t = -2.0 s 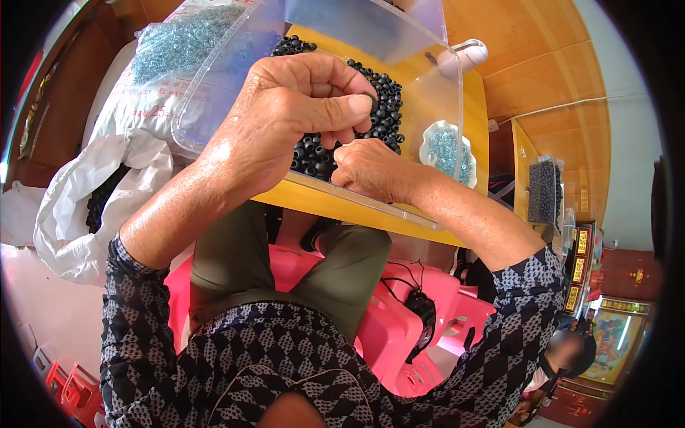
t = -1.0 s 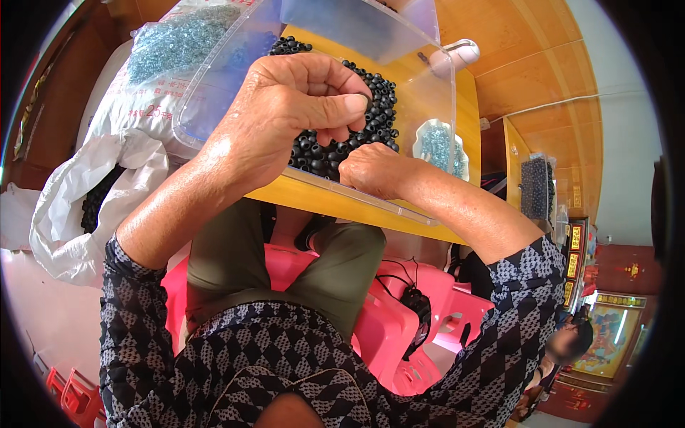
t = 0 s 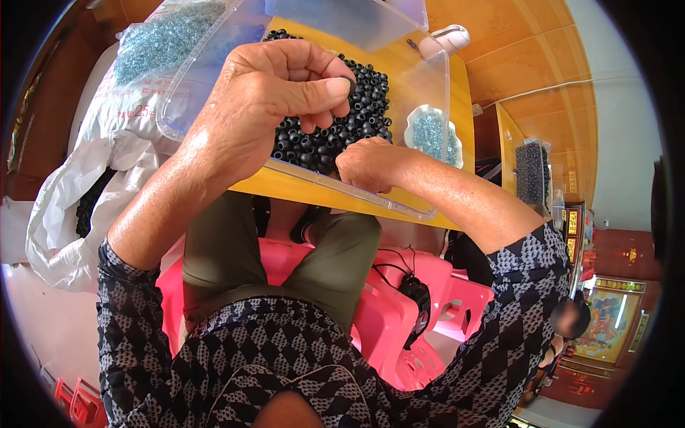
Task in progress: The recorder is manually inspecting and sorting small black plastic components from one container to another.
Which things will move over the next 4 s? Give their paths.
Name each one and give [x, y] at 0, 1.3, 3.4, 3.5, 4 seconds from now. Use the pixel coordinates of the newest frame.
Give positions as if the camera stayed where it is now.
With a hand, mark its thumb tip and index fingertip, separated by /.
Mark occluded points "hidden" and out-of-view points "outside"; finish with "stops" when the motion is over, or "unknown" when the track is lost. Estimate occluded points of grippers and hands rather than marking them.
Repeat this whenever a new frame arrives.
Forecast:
black plastic bead: [350, 86] [349, 86] [375, 132] [378, 147] [382, 180]
left hand: [346, 82]/[344, 82] [345, 82]/[343, 82] [372, 127]/[373, 124] [377, 144]/[376, 139] [375, 180]/[380, 169]
right hand: [372, 183]/[367, 185] [346, 176]/[347, 180] [389, 149]/[395, 144] [410, 156]/[417, 143] [391, 201]/[412, 196]

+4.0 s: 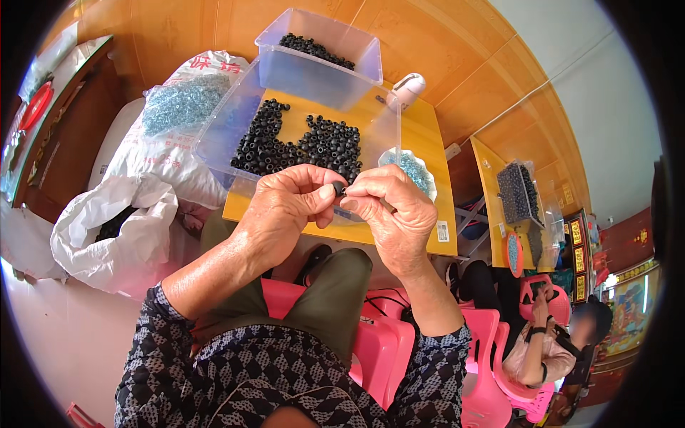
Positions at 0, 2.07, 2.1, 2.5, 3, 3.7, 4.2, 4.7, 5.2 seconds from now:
black plastic bead: [338, 188] [311, 209] [315, 209] [321, 214] [321, 219] [335, 234] [335, 242] stops
small black plastic ring: hidden hidden hidden [330, 148] [354, 192] [349, 240] [347, 241] [344, 245] [339, 244]
left hand: [332, 187]/[337, 182] [306, 205]/[314, 211] [308, 204]/[316, 210] [314, 208]/[321, 213] [316, 214]/[321, 219] [327, 231]/[332, 229] [331, 243]/[332, 238] [334, 245]/[335, 244] [324, 239]/[330, 244]
right hand: [345, 201]/[356, 192] [304, 142]/[301, 142] [306, 140]/[301, 139] [332, 148]/[327, 144] [359, 190]/[353, 184] [351, 244]/[359, 233] [347, 247]/[358, 239] [346, 248]/[355, 243] [339, 249]/[347, 239]

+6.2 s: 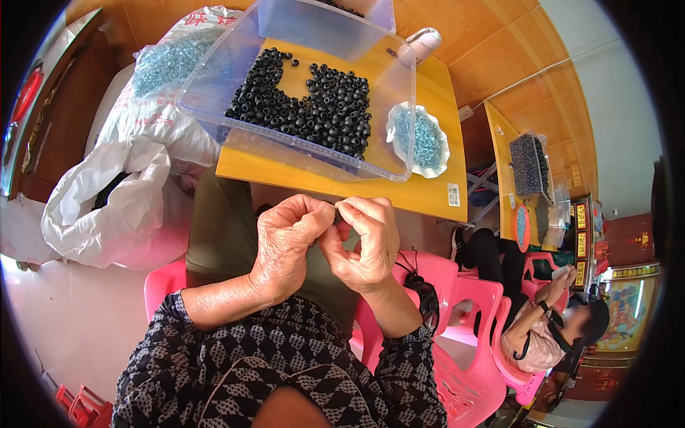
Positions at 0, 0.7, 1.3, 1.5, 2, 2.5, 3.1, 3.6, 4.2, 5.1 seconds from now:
black plastic bead: [336, 213] [332, 205] [328, 210] [332, 205] [342, 192] hidden hidden hidden hidden hidden
left hand: [327, 210]/[332, 220] [321, 199]/[322, 209] [316, 203]/[322, 214] [318, 202]/[323, 212] [331, 192]/[339, 186] outside [368, 56]/[373, 59] [343, 87]/[347, 84] [336, 87]/[337, 85] [295, 93]/[292, 88]
right hand: [336, 218]/[348, 204] [323, 210]/[343, 199] [327, 211]/[341, 195] [325, 208]/[338, 196] [347, 218]/[371, 191] [409, 205]/[415, 193] [413, 189]/[418, 180] [409, 197]/[418, 186] [422, 181]/[426, 171] [406, 85]/[408, 77]

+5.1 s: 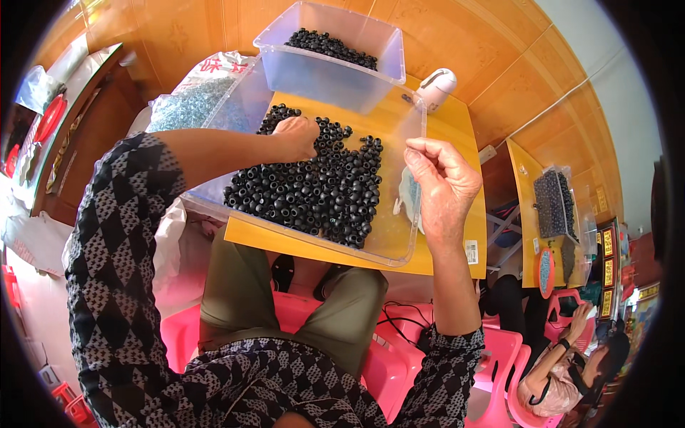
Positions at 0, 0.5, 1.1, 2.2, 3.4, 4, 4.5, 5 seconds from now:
black plastic bead: hidden hidden [335, 151] [334, 260] [329, 270] [327, 274] [326, 278] [340, 288]
left hand: [307, 152]/[303, 146] [309, 151]/[310, 151] [334, 144]/[347, 151] [323, 246]/[340, 244] [321, 274]/[330, 260] [319, 276]/[329, 267] [321, 277]/[330, 274] [337, 287]/[343, 287]
right hand: [410, 153]/[412, 143] [397, 178]/[399, 169] [386, 202]/[392, 192] [359, 255]/[360, 248] [334, 281]/[342, 277] [336, 292]/[328, 279] [346, 278]/[341, 265] [327, 154]/[321, 151]

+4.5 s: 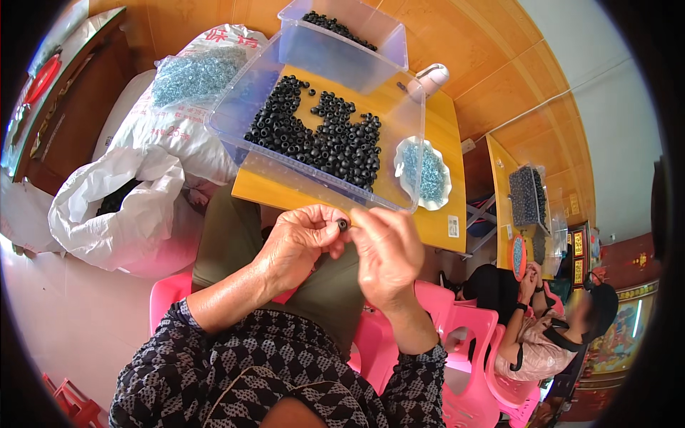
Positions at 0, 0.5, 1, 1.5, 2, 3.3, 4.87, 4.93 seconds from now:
black plastic bead: [341, 225] [351, 237] [356, 239] [356, 240] [345, 233] [353, 247] stops
small black plastic ring: hidden hidden hidden hidden [364, 163] [360, 248] [354, 249] [353, 250]
left hand: [338, 223]/[344, 222] [350, 235]/[353, 237] [354, 239]/[357, 239] [353, 241]/[356, 241] [344, 231]/[347, 234] [350, 245]/[352, 243] [343, 245]/[343, 243] [341, 246]/[341, 243]
right hand: [362, 223]/[363, 207] [330, 125]/[324, 122] [327, 124]/[326, 121] [330, 126]/[327, 122] [368, 162]/[360, 153] [362, 253]/[371, 244] [351, 255]/[359, 244] [348, 257]/[357, 244]

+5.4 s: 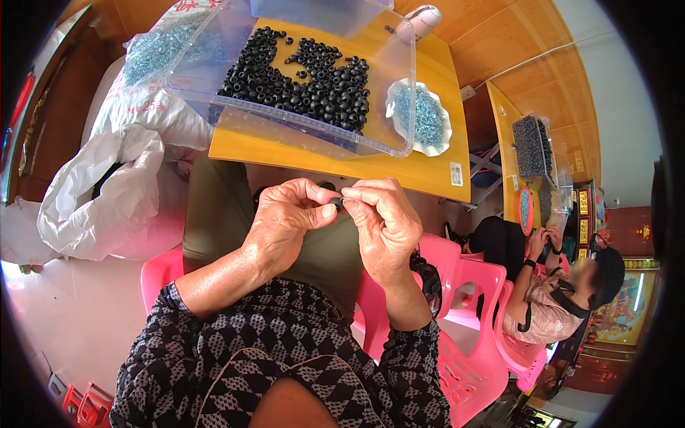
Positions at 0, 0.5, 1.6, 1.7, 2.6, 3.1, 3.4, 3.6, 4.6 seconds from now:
left hand: [333, 208]/[329, 200] [326, 203]/[323, 200] [335, 209]/[334, 204] [335, 207]/[335, 202] outside outside [289, 55]/[288, 54] [292, 56]/[293, 55] [359, 66]/[353, 83]
right hand: [347, 200]/[351, 193] [330, 214]/[343, 190] [343, 207]/[349, 192] [342, 205]/[348, 191] [371, 191]/[389, 171] [399, 175]/[413, 159] [392, 169]/[402, 157] [392, 170]/[403, 160] [363, 96]/[369, 89]

